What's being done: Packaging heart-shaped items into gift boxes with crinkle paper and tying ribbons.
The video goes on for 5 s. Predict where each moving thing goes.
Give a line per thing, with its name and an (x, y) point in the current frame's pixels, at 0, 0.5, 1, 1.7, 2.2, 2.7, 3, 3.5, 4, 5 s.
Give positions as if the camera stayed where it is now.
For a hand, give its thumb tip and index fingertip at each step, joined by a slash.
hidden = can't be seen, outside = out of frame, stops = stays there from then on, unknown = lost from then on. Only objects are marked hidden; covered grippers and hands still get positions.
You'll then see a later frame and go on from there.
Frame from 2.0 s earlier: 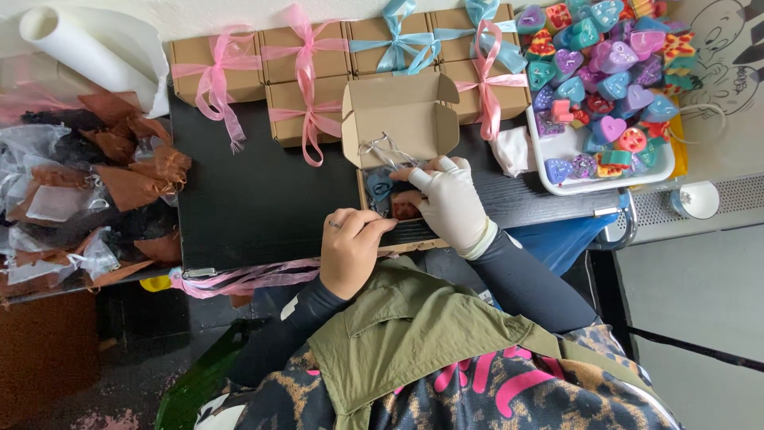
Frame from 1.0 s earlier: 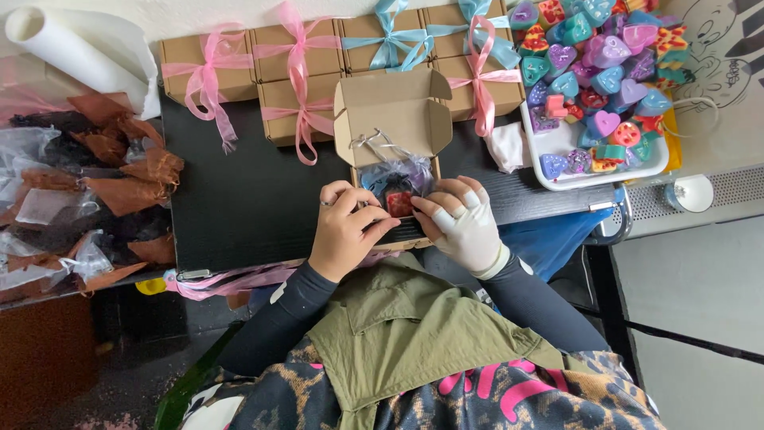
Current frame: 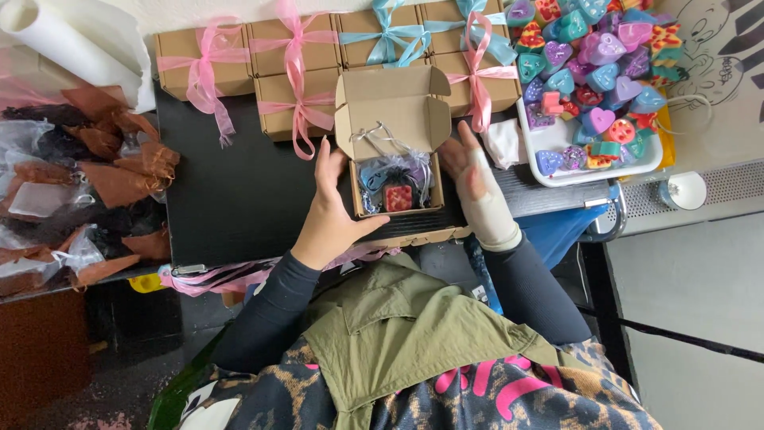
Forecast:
small brown cardboard gift box: (396, 171) (400, 210) (399, 230) (402, 224) (391, 229) (382, 197) (393, 163) (387, 164) stops
left hand: (388, 221)/(325, 145) (385, 242)/(349, 173) (381, 267)/(364, 206) (391, 257)/(337, 180) (377, 249)/(358, 231) (369, 244)/(365, 213) (211, 249)/(204, 253) (172, 279)/(155, 286) (187, 283)/(169, 297) (129, 304)/(120, 312)
right hand: (473, 168)/(462, 124) (441, 260)/(437, 174) (426, 275)/(443, 214) (435, 246)/(459, 168) (428, 243)/(421, 220) (400, 242)/(390, 209) (402, 207)/(400, 182) (398, 199)/(397, 181) stops

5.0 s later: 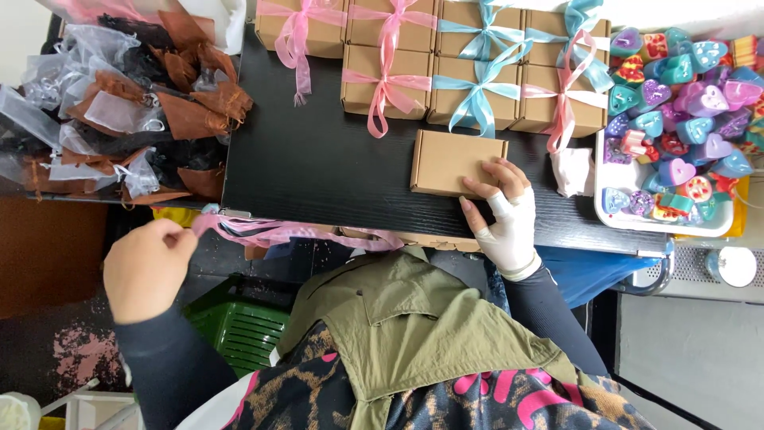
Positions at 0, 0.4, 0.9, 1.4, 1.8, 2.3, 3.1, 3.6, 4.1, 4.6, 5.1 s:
small brown cardboard gift box: (458, 165) (466, 166) (466, 166) (466, 166) (467, 166) (433, 174) (416, 211) (426, 205) (434, 199) (437, 204) (441, 209)
sheer pink ribbon: (205, 223) (344, 219) (454, 225) (452, 250) (428, 274) (413, 240) (468, 210) (482, 214) (466, 221) (472, 225) (504, 211)
left hand: (182, 227)/(172, 232) (330, 213)/(318, 215) (407, 226)/(400, 203) (330, 231)/(330, 229) (369, 281)/(395, 290) (399, 191)/(416, 202) (397, 198)/(409, 176) (411, 202)/(383, 134) (469, 227)/(511, 162) (455, 255)/(462, 164) (434, 259)/(481, 195)
right hand: (463, 202)/(468, 184) (466, 215)/(466, 204) (524, 225)/(532, 197) (571, 232)/(574, 201) (481, 208)/(496, 148) (431, 228)/(484, 168) (490, 206)/(483, 222) (499, 213)/(506, 210) (435, 232)/(443, 219) (487, 198)/(456, 184) (564, 185)/(533, 181)

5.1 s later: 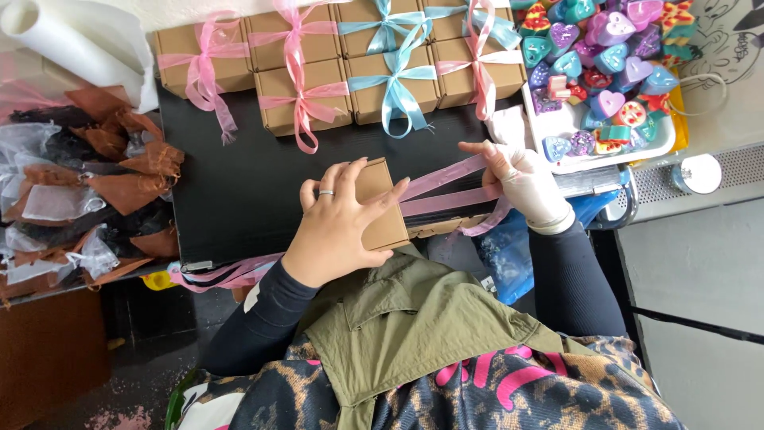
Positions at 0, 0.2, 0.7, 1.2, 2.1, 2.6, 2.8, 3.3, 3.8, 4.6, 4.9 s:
small brown cardboard gift box: (378, 205) (382, 207) (381, 206) (375, 195) (381, 193) (392, 197) (401, 200) (407, 204) (410, 207) (431, 212) (470, 174)
sheer pink ribbon: (439, 189) (447, 187) (448, 194) (439, 181) (408, 219) (396, 206) (396, 207) (406, 206) (410, 209) (416, 213) (445, 193)
left hand: (388, 255)/(406, 182) (391, 256)/(412, 190) (391, 256)/(410, 194) (415, 250)/(412, 188) (395, 196)/(390, 161) (387, 200)/(373, 153) (381, 203)/(372, 164) (378, 200)/(378, 172) (376, 202)/(383, 168) (346, 242)/(356, 242) (395, 251)/(406, 253)
right hand: (487, 146)/(463, 150) (502, 143)/(477, 149) (509, 180)/(503, 146) (398, 256)/(370, 211) (397, 175)/(398, 151) (405, 177)/(396, 158) (412, 183)/(423, 175) (425, 210)/(441, 213) (436, 211)/(444, 234) (469, 202)/(452, 216) (421, 226)/(422, 193)

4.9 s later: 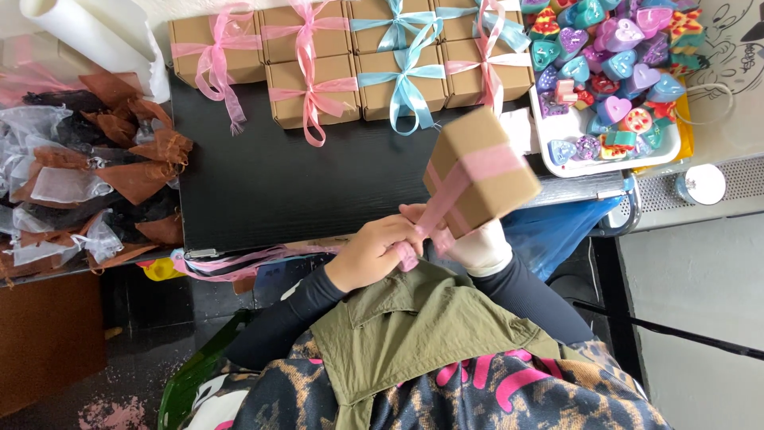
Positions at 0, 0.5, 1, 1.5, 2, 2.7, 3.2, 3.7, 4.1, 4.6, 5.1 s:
small brown cardboard gift box: (480, 173) (414, 212) (392, 202) (391, 190) (392, 192) (390, 191) (391, 194) (392, 197) (400, 195) stops
sheer pink ribbon: (454, 191) (425, 218) (398, 207) (397, 189) (408, 188) (387, 189) (396, 191) (399, 189) (404, 179) (401, 183) (405, 187)
left hand: (401, 247)/(413, 250) (371, 230)/(378, 202) (381, 207)/(351, 154) (382, 190)/(335, 145) (420, 242)/(414, 213) (284, 138)/(277, 130) (393, 204)/(384, 200) (398, 204)/(386, 192) (402, 186)/(400, 170) (402, 185)/(397, 160) (401, 182)/(396, 156)
right hand: (429, 223)/(431, 191) (463, 202)/(443, 205) (424, 202)/(446, 204) (422, 172)/(440, 184) (424, 162)/(431, 178) (425, 165)/(434, 181) (429, 173)/(438, 191) (415, 192)/(421, 203) (443, 157)/(457, 152) (414, 216)/(415, 192) (422, 251)/(431, 244)

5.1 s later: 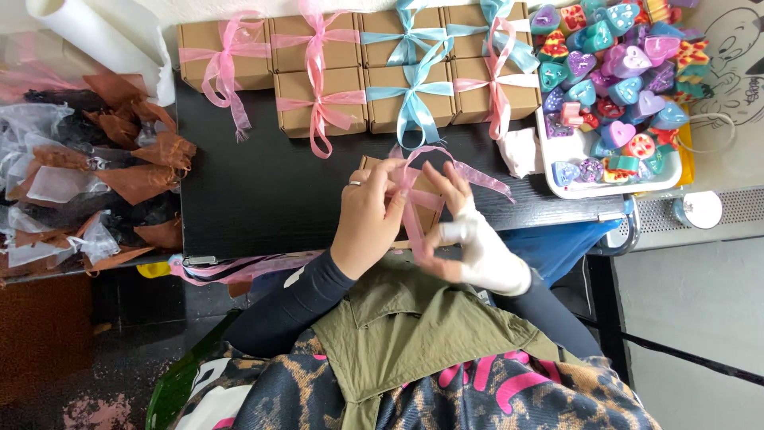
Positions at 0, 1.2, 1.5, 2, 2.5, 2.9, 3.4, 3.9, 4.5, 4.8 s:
sheer pink ribbon: (408, 195) (389, 210) (400, 208) (397, 212) (394, 215) (394, 212) (400, 213) (405, 223) (402, 224) (410, 227)
left hand: (405, 190)/(401, 164) (370, 231)/(353, 229) (357, 229)/(345, 232) (348, 241)/(351, 242) (390, 226)/(405, 203) (396, 215)/(418, 192) (393, 214)/(386, 205) (392, 218)/(396, 190) (392, 218)/(403, 208) (407, 225)/(417, 218)
right hand: (423, 259)/(433, 252) (406, 212)/(425, 197) (421, 201)/(441, 200) (436, 214)/(414, 207) (435, 218)/(422, 215) (434, 218)/(419, 214) (426, 201)/(449, 186) (423, 185)/(426, 204) (423, 240)/(421, 233) (422, 222)/(431, 214)

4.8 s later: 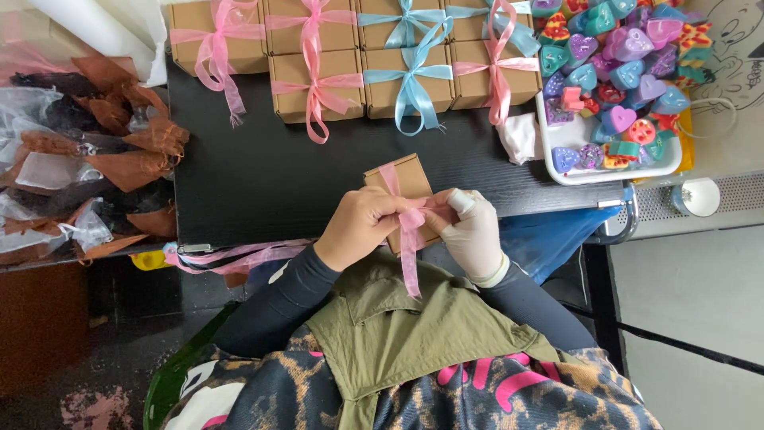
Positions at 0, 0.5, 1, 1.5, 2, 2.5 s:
small brown cardboard gift box: (403, 202) (402, 197) (399, 198) (400, 196) (398, 193) (377, 195)
sheer pink ribbon: (409, 219) (412, 217) (403, 207) (403, 208) (399, 205) (395, 192)
left hand: (406, 217)/(416, 209) (411, 218)/(418, 190) (381, 209)/(372, 186) (354, 215)/(339, 197) (359, 214)/(344, 195) (394, 231)/(398, 201)
right hand: (422, 213)/(431, 205) (415, 219)/(418, 195) (436, 197)/(439, 205) (442, 189)/(442, 198) (439, 177)/(441, 191) (466, 174)/(441, 172)

